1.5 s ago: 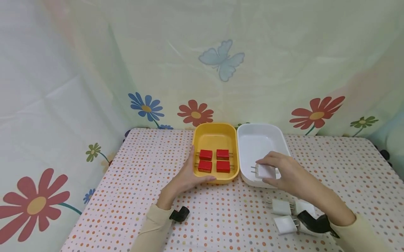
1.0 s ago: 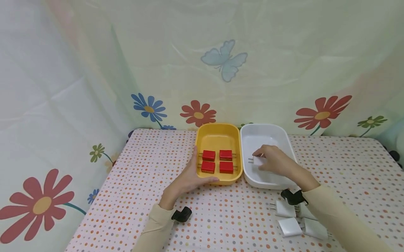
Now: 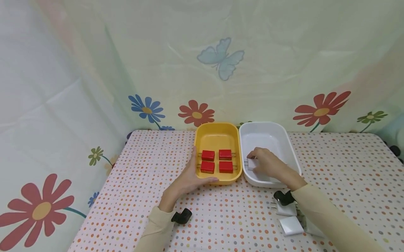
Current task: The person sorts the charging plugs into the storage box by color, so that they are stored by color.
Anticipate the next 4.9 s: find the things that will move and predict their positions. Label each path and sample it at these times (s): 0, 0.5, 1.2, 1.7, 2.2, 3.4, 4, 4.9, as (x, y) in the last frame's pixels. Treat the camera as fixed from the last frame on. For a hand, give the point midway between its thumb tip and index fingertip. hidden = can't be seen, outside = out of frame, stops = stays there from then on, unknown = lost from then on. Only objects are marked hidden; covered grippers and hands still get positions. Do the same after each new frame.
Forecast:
white charging plug: (291, 225) (291, 225) (290, 225) (290, 227) (288, 229) (286, 234) (283, 160) (273, 152)
right hand: (260, 165) (269, 161) (294, 228) (297, 231) (296, 236) (291, 239) (287, 166) (279, 152)

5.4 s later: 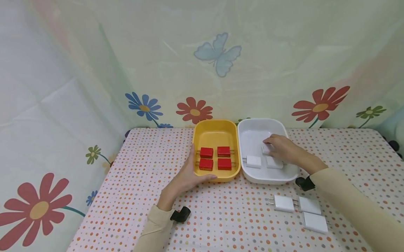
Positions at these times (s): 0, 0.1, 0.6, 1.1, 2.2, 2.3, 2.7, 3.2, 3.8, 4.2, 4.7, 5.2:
white charging plug: (284, 204) (284, 204) (284, 204) (284, 204) (283, 204) (283, 204) (283, 205) (284, 183) (258, 147) (252, 148) stops
right hand: (275, 149) (275, 150) (274, 150) (281, 150) (288, 207) (288, 206) (288, 208) (287, 187) (263, 149) (257, 149) stops

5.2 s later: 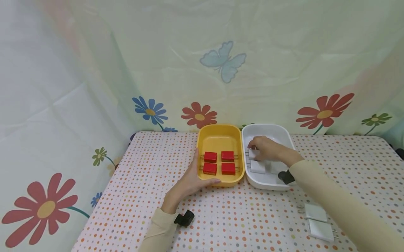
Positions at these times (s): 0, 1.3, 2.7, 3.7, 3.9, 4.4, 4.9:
white charging plug: (316, 212) (316, 212) (315, 207) (281, 140) (264, 138) (256, 143) (253, 143)
right hand: (259, 155) (312, 205) (317, 208) (285, 143) (269, 140) (261, 143) (259, 144)

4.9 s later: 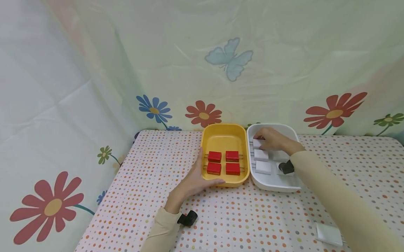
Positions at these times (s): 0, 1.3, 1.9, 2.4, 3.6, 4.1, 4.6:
white charging plug: (330, 235) (330, 235) (326, 233) (325, 231) (273, 142) hidden hidden
right hand: (265, 144) (309, 187) (329, 235) (329, 232) (282, 142) unknown

